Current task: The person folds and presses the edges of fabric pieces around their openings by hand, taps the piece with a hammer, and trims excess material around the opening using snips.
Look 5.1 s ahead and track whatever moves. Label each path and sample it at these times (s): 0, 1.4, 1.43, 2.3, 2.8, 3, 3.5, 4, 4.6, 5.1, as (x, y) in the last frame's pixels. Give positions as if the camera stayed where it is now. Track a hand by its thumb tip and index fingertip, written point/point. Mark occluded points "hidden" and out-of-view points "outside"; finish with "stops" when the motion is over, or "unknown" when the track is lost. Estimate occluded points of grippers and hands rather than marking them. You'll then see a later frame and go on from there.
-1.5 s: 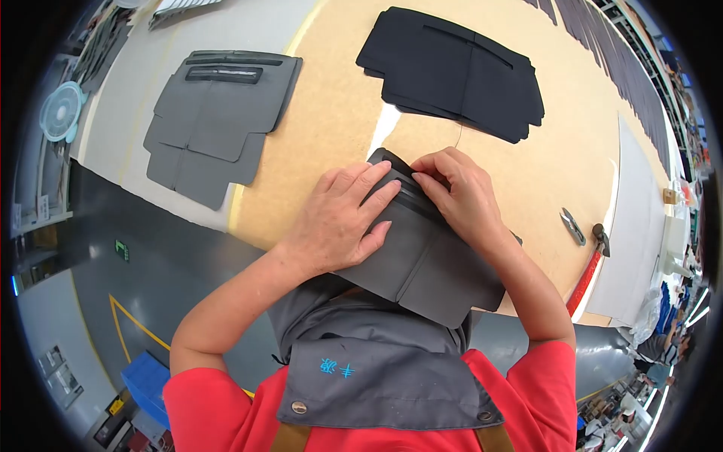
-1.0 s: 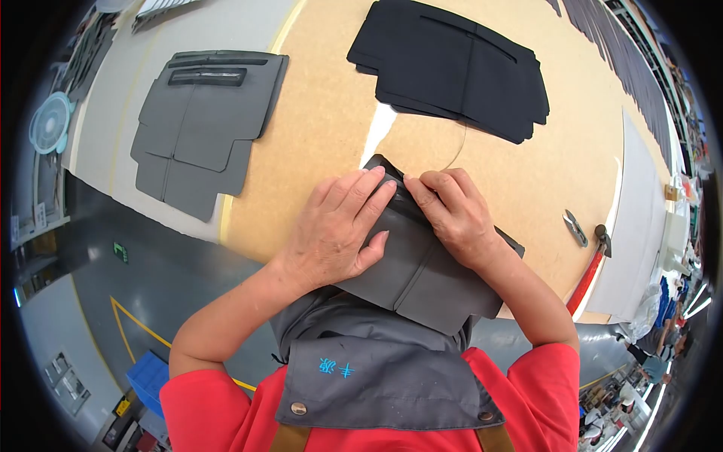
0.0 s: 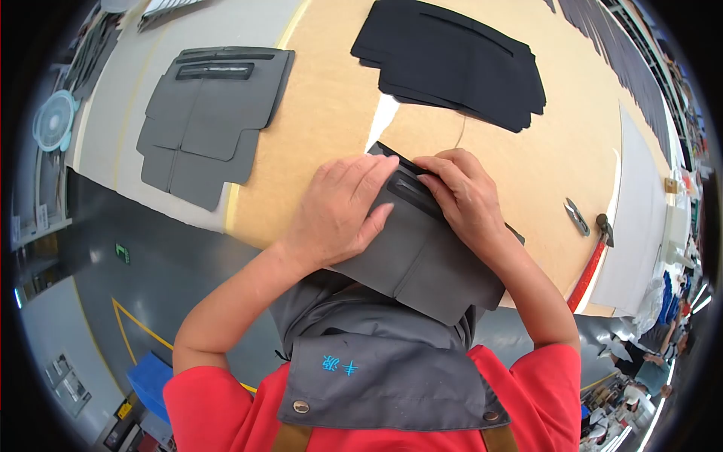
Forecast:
grey fabric panel with slot opening: (418, 243) (410, 242) (411, 241) (405, 238) (398, 239) (399, 240) (402, 247) (399, 246) (403, 250) (405, 250)
left hand: (381, 206)/(394, 162) (406, 206)/(416, 169) (408, 206)/(419, 170) (428, 226)/(443, 191) (427, 231)/(444, 199) (428, 231)/(446, 201) (445, 249)/(454, 212) (458, 263)/(463, 221) (466, 268)/(477, 234) (471, 278)/(486, 240)
right hand: (428, 181)/(420, 160) (442, 195)/(433, 178) (445, 196)/(437, 177) (461, 218)/(452, 194) (467, 232)/(453, 213) (470, 234)/(465, 208) (479, 239)/(469, 218) (484, 241)/(476, 226) (496, 253)/(491, 240) (503, 253)/(498, 241)

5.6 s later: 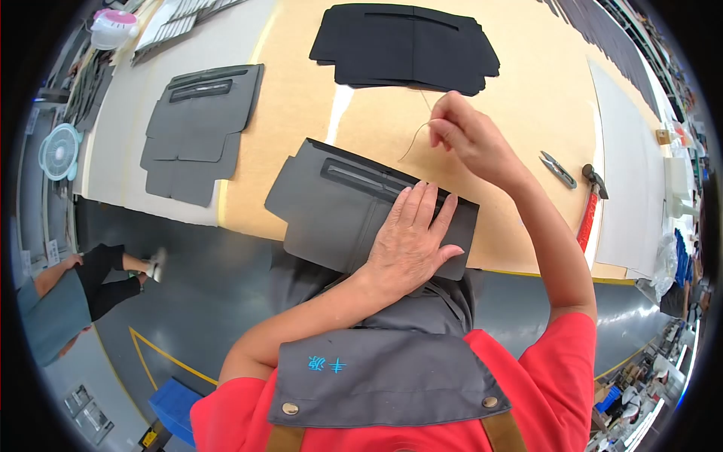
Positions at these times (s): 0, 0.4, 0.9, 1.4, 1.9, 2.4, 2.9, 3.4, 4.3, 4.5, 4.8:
grey fabric panel with slot opening: (368, 212) (372, 211) (380, 223) (380, 223) (401, 236) (435, 186) (435, 184) (427, 192) (421, 182) (425, 181) (426, 185)
metal thread snips: (558, 171) (558, 171) (558, 168) (508, 214) (506, 138) (465, 146) (453, 148) (452, 150) (412, 193) (411, 195) (426, 194)
thin thread-like strip: (423, 125) (503, 65) (507, 73) stops
left hand: (457, 249)/(455, 195) (454, 250)/(453, 197) (389, 450)/outside (341, 199)/(341, 154) (384, 183)/(374, 173) (398, 176)/(396, 176) (399, 175)/(406, 183) (388, 178)/(398, 178) (390, 182)/(396, 179) (395, 184)/(399, 180) (395, 187)/(399, 185)
right hand: (432, 123)/(434, 126) (517, 67)/(508, 62) (553, 171)/(565, 160) (507, 223)/(501, 222) (495, 144)/(482, 135) (454, 151)/(442, 151) (445, 155)/(441, 155) (441, 162)/(433, 155) (439, 205)/(430, 180) (430, 213)/(434, 190) (445, 202)/(439, 178)

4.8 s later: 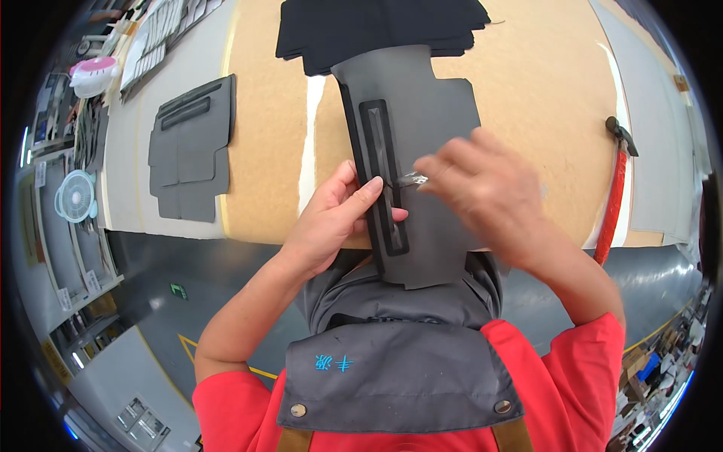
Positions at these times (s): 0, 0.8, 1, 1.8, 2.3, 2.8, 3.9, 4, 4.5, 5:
grey fabric panel with slot opening: (416, 169) (417, 168) (416, 162) (406, 153) (413, 147) stops
metal thread snips: (413, 181) (431, 160) (431, 165) (441, 122) (418, 175) (411, 176) (406, 173) stops
left hand: (379, 178)/(388, 173) (364, 144)/(372, 151) (367, 133)/(372, 139) (361, 154)/(369, 153) (354, 154)/(370, 152) (360, 159)/(376, 157) unknown
right hand: (439, 187)/(426, 160) (398, 158)/(417, 167) (398, 168)/(415, 173) (417, 129)/(424, 153) (427, 169)/(415, 172) (421, 173)/(416, 184) (417, 172)/(414, 183) stops

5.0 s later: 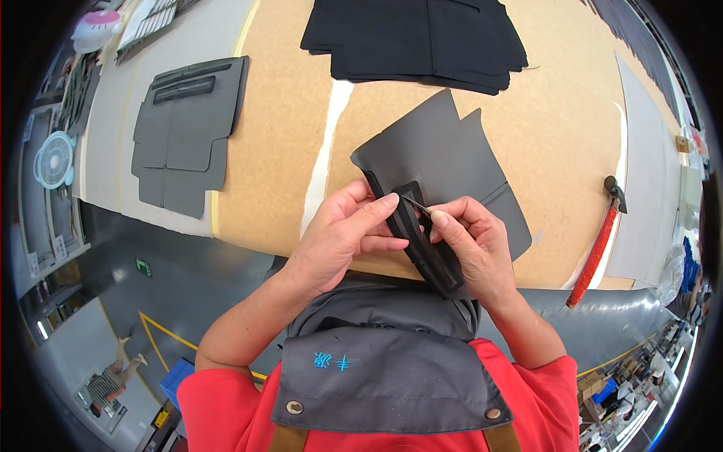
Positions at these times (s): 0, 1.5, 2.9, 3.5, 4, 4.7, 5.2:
grey fabric panel with slot opening: (445, 190) hidden (452, 213) (452, 205) stops
metal thread snips: (424, 210) (425, 211) (443, 271) (443, 272) (438, 265) stops
right hand: (436, 214)/(428, 217) (437, 215)/(430, 219) (458, 280)/(446, 272) (455, 280)/(447, 272) (452, 273)/(444, 271) (448, 270)/(441, 267) unknown

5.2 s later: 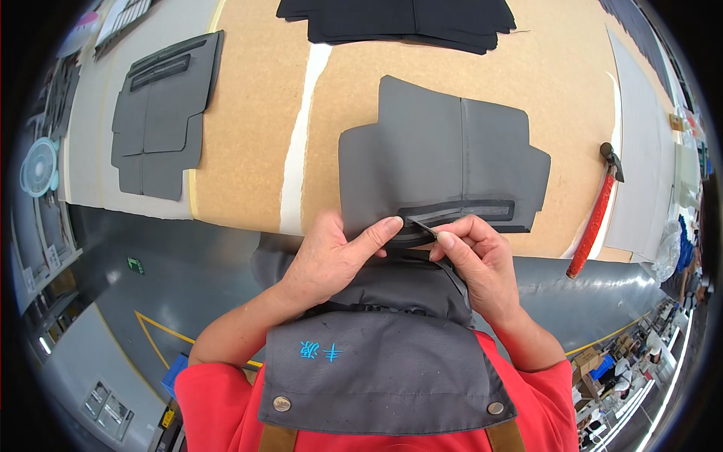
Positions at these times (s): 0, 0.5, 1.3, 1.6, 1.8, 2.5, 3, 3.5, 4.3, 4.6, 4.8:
grey fabric panel with slot opening: (446, 165) (447, 165) (445, 165) (444, 166) (443, 165) (444, 165) (444, 165) (442, 165) (431, 173) (441, 163) (437, 165)
metal thread snips: (430, 230) (431, 231) (429, 231) (429, 231) (428, 232) (430, 233) (430, 233) (430, 233) (521, 197) (473, 197) (368, 160)
left hand: (398, 215)/(397, 228) (400, 215)/(396, 228) (399, 218)/(392, 234) (400, 219)/(391, 235) (400, 219)/(391, 236) (401, 222)/(390, 237) (401, 223)/(389, 240) (402, 223)/(389, 241) (381, 171)/(371, 156) (400, 45)/(375, 17) (296, 147)/(293, 123)

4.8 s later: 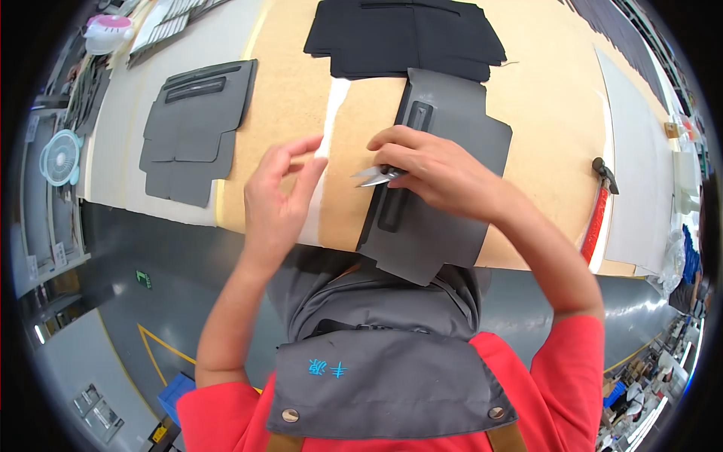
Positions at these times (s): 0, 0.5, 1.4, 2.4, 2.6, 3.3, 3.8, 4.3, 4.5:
grey fabric panel with slot opening: (438, 181) (421, 214) (411, 194) (405, 195) stops
metal thread snips: (380, 176) (451, 159) (463, 147) (428, 170) stops
left hand: (321, 161)/(318, 142) (376, 191)/(360, 153) (395, 168)/(389, 156) (400, 169)/(393, 159) stops
right hand: (393, 182)/(385, 163) (429, 174)/(449, 173) (458, 152)/(448, 142) (436, 171)/(439, 167) (430, 169)/(434, 165) (430, 171)/(434, 168) stops

